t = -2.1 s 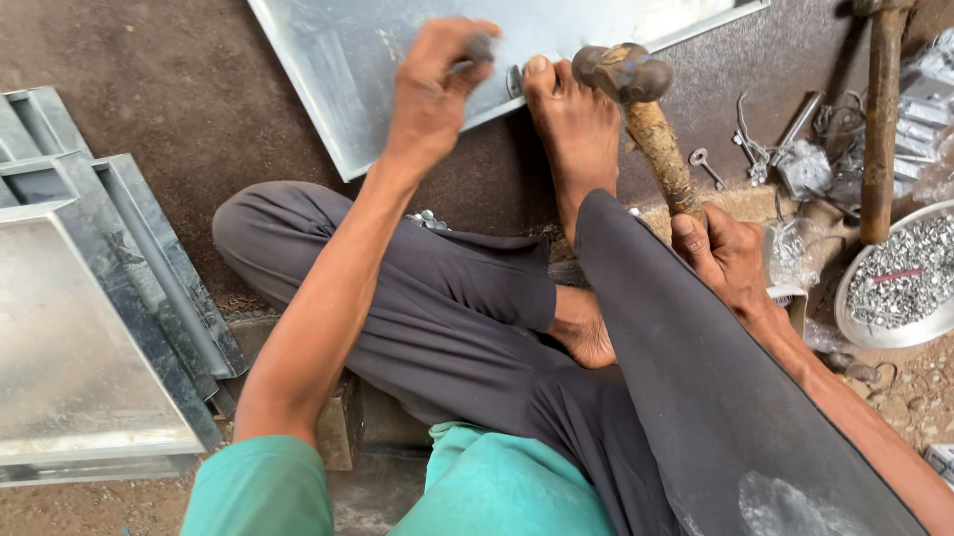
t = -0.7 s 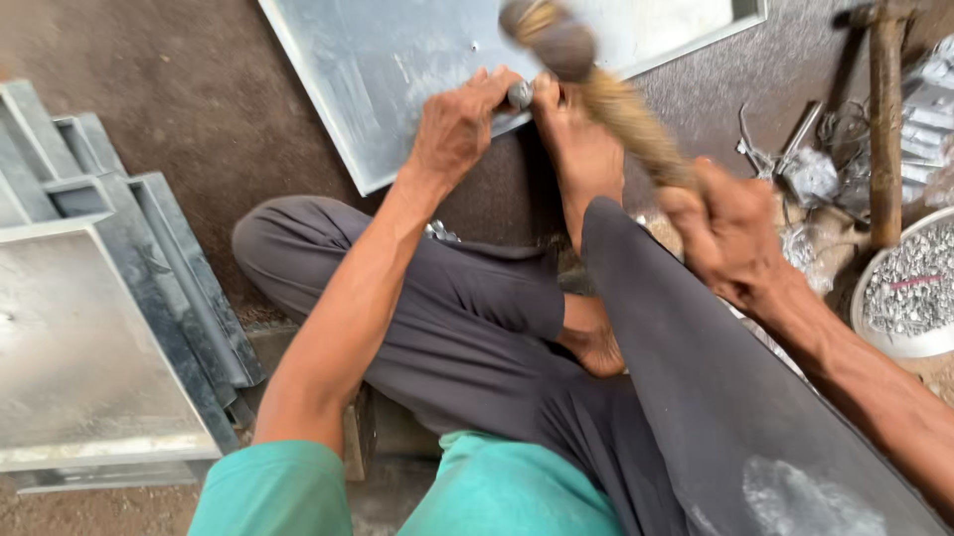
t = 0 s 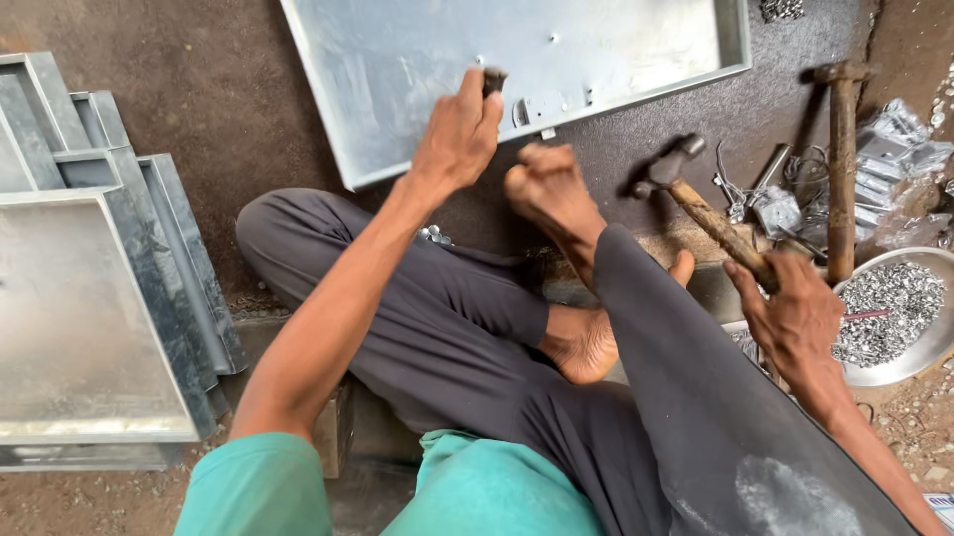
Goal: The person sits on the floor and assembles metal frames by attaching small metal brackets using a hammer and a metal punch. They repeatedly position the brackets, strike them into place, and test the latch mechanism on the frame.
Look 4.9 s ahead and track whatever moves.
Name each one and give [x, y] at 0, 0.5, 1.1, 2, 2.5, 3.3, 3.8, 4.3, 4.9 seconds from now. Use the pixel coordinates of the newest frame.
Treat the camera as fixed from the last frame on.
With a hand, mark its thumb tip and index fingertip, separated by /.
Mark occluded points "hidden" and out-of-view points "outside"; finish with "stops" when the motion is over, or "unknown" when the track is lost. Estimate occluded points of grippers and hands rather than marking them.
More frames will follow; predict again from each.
ball-peen hammer with wooden handle: [713, 220] [745, 262] [745, 262] [635, 173] [620, 142] [562, 134] [605, 121] [700, 234] [853, 391]
short cylindrical steel punch: [492, 82] [491, 90] [489, 101] [505, 127] [500, 135] [499, 116] [495, 110] [483, 125] [552, 271]
galvanized metal tray frame: [507, 30] outside [504, 22] [492, 61] [492, 61] [492, 61] [492, 61] [492, 61] outside
left hand: [498, 92]/[486, 88] outside [511, 139]/[486, 91] [478, 119]/[501, 98] [473, 123]/[497, 100] [482, 110]/[496, 86] [489, 116]/[498, 95] [492, 133]/[492, 118] outside
right hand: [731, 262]/[762, 267] [529, 109]/[526, 89] [640, 173]/[646, 157] [670, 240]/[671, 243] [637, 193]/[643, 211] [619, 182]/[646, 214] [661, 191]/[671, 225] [709, 249]/[714, 252] [734, 215]/[739, 202]

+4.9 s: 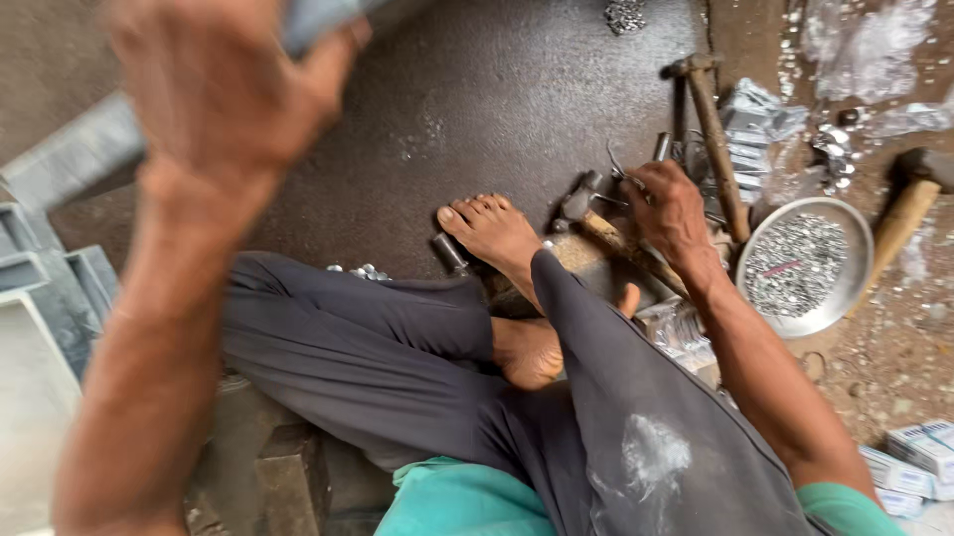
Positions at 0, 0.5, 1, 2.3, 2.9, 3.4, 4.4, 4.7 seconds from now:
galvanized metal tray frame: [320, 30] [311, 38] [355, 47] [400, 15] [315, 55] [342, 80] [378, 123] outside
small silver key: [623, 174] [655, 159] outside [472, 33] [468, 135] [520, 212] [358, 167] [358, 167]
left hand: [324, 42]/[297, 43] outside outside [410, 32]/[383, 4] [336, 71]/[310, 53] [481, 229]/[501, 203] [267, 293]/[233, 219] [87, 230]/[77, 101]
right hand: [631, 190]/[632, 178] [639, 164]/[643, 161] outside [517, 30]/[470, 92] [495, 172]/[497, 175] [539, 234]/[551, 224] [556, 174]/[530, 164] [662, 237]/[655, 195]

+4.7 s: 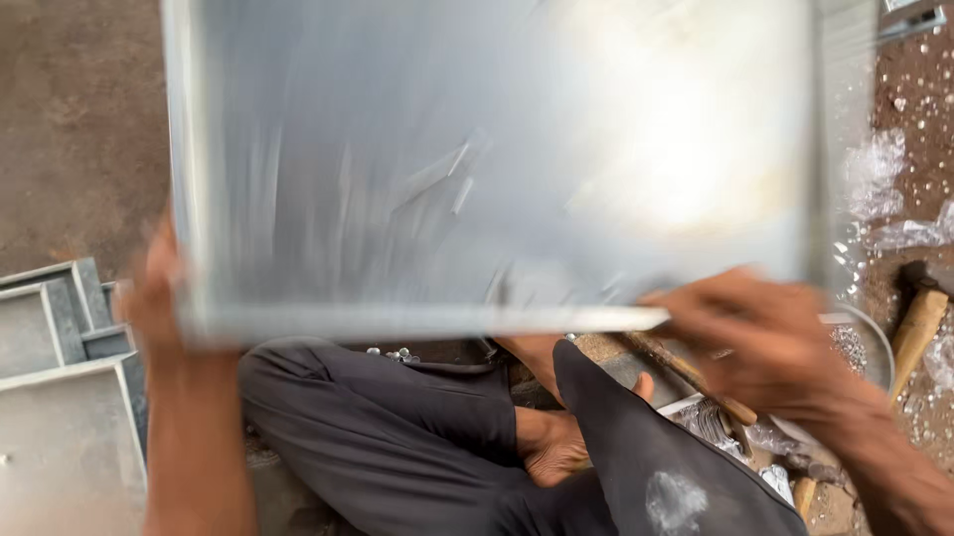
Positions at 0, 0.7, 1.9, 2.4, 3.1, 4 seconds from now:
small square metal lock: hidden hidden hidden [752, 258] [606, 300] [524, 274]
metal hasp latch: hidden hidden [442, 210] [350, 153] [357, 142] [357, 142]
right hand: [666, 336]/[657, 299] [737, 34]/[740, 44] [518, 217]/[517, 197] [728, 253]/[733, 245] [638, 312]/[642, 307] [528, 293]/[518, 296]

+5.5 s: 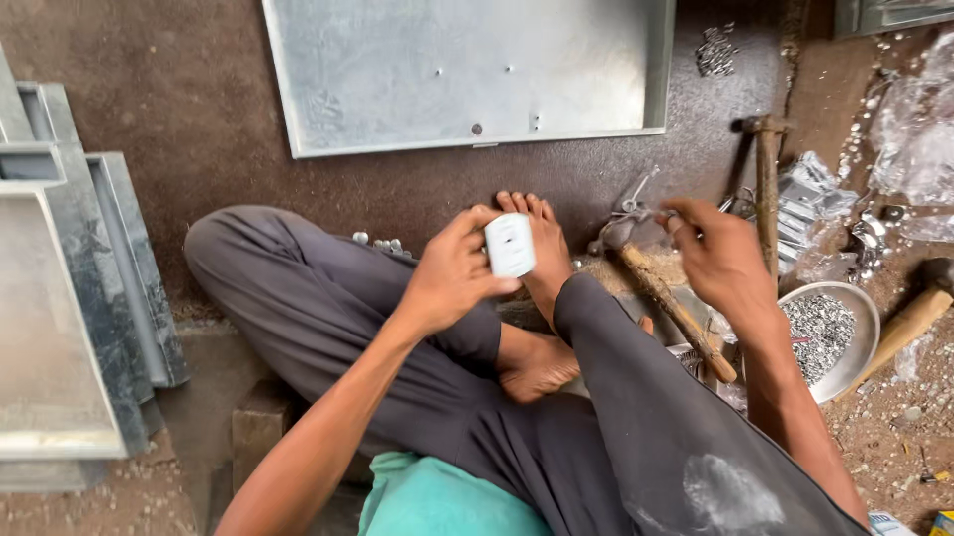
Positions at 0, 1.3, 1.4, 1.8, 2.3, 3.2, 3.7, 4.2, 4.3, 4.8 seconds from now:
galvanized metal tray frame: [470, 37] [470, 37] [470, 37] [470, 37] [470, 37] [497, 17] outside outside outside [438, 16]
small square metal lock: [510, 246] [529, 245] [529, 250] [503, 160] [488, 127] [490, 118] [496, 111] [503, 101] [504, 99] [463, 118]
small silver key: [668, 222] [549, 251] [549, 261] [582, 223] [596, 202] stops
twisted key tie wire: [634, 213] [566, 230] [561, 242] [557, 199] [582, 182] stops
left hand: [515, 289]/[505, 229] [520, 234]/[534, 228] [516, 220]/[531, 234] [518, 149]/[509, 158] [488, 164]/[488, 100] [499, 157]/[499, 100] unknown
right hand: [668, 225]/[670, 199] [589, 267]/[578, 242] [586, 281]/[584, 261] [599, 225]/[593, 220] [614, 219]/[614, 206] [559, 147]/[557, 114] [502, 222]/[483, 204] [559, 173]/[544, 152] [601, 111]/[595, 84] [704, 76]/[716, 67]

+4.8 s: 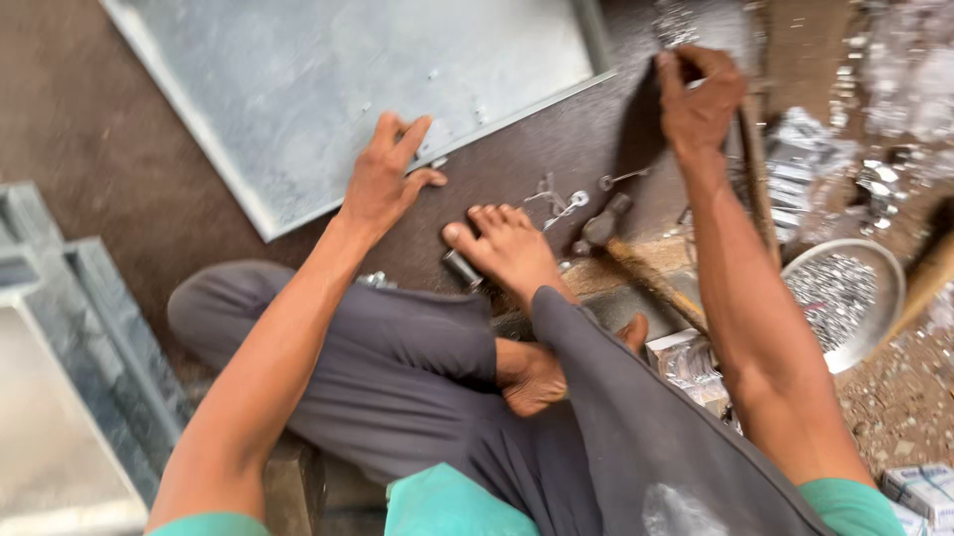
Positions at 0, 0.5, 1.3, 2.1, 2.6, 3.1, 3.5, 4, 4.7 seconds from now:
ball-peen hammer with wooden handle: [648, 275] [648, 275] [648, 275] [648, 275] [654, 256] [566, 194] [581, 162] [531, 158] [629, 221]
short cylindrical steel punch: [462, 270] [462, 270] [462, 270] [462, 270] [462, 270] [462, 270] [462, 270] [462, 270] [422, 170]
galvanized metal tray frame: [365, 67] [407, 92] [410, 110] [401, 146] [378, 144] [373, 135] stops
small square metal lock: [425, 149] [446, 129] [452, 149] [452, 140] [451, 130] [453, 156] [452, 142] [434, 148] [419, 158]
left hand: [448, 176]/[432, 115] [452, 175]/[435, 103] [453, 179]/[449, 117] [452, 166]/[437, 149] [463, 162]/[447, 128] [452, 130]/[443, 130] [452, 128]/[448, 127] [441, 126]/[435, 123] [434, 182]/[440, 158]
right hand: [672, 67]/[684, 56] [507, 173]/[513, 161] [476, 238]/[474, 224] [468, 230]/[471, 215] [478, 235]/[465, 221] [474, 236]/[468, 225] [473, 229]/[472, 212] [472, 227]/[483, 208] [488, 233]/[485, 216]

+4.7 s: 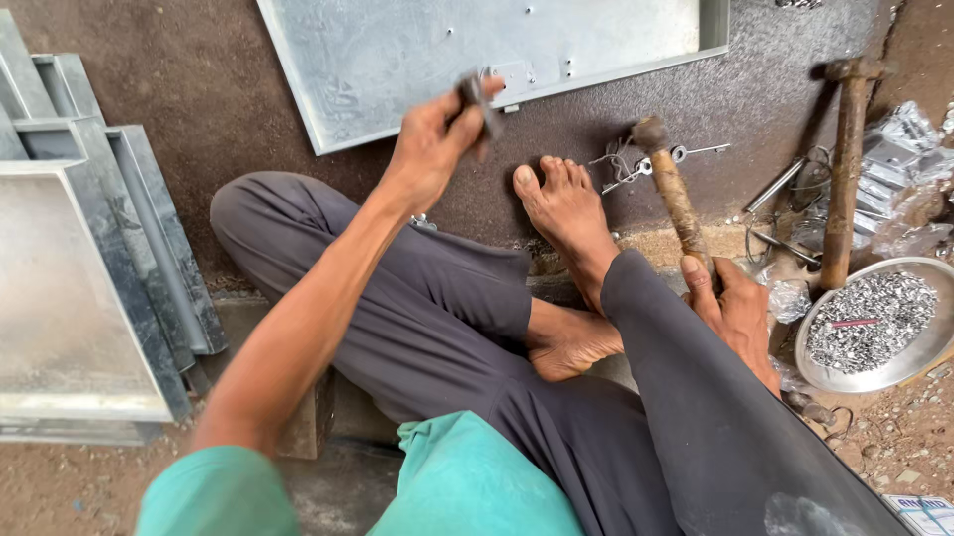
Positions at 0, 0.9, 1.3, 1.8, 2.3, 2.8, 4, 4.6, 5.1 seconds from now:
ball-peen hammer with wooden handle: [678, 205] [862, 213] [910, 228] [722, 236] [727, 227] stops
short cylindrical steel punch: [480, 107] [543, 57] [536, 66] [441, 99] [500, 229] stops
galvanized metal tray frame: [492, 27] [492, 27] [492, 27] [492, 27] [492, 27] [492, 27] [494, 20] [502, 69] [480, 75]
small square metal lock: [511, 80] [511, 80] [511, 80] [511, 80] [511, 80] [511, 80] [511, 52] [516, 93] [517, 76]
left hand: [484, 123]/[496, 97] [534, 65]/[545, 55] [526, 72]/[541, 53] [462, 107]/[461, 92] [494, 137]/[485, 64] [509, 127]/[506, 57] [494, 101]/[502, 39] [492, 118]/[488, 74] [497, 114]/[494, 72]
right hand: [524, 191]/[525, 171] [531, 189]/[522, 170] [527, 188]/[521, 171] [725, 264]/[746, 278] [771, 26]/[787, 47] [829, 34]/[829, 34] [655, 47]/[664, 45] [656, 70]/[664, 79] [555, 143]/[544, 133]

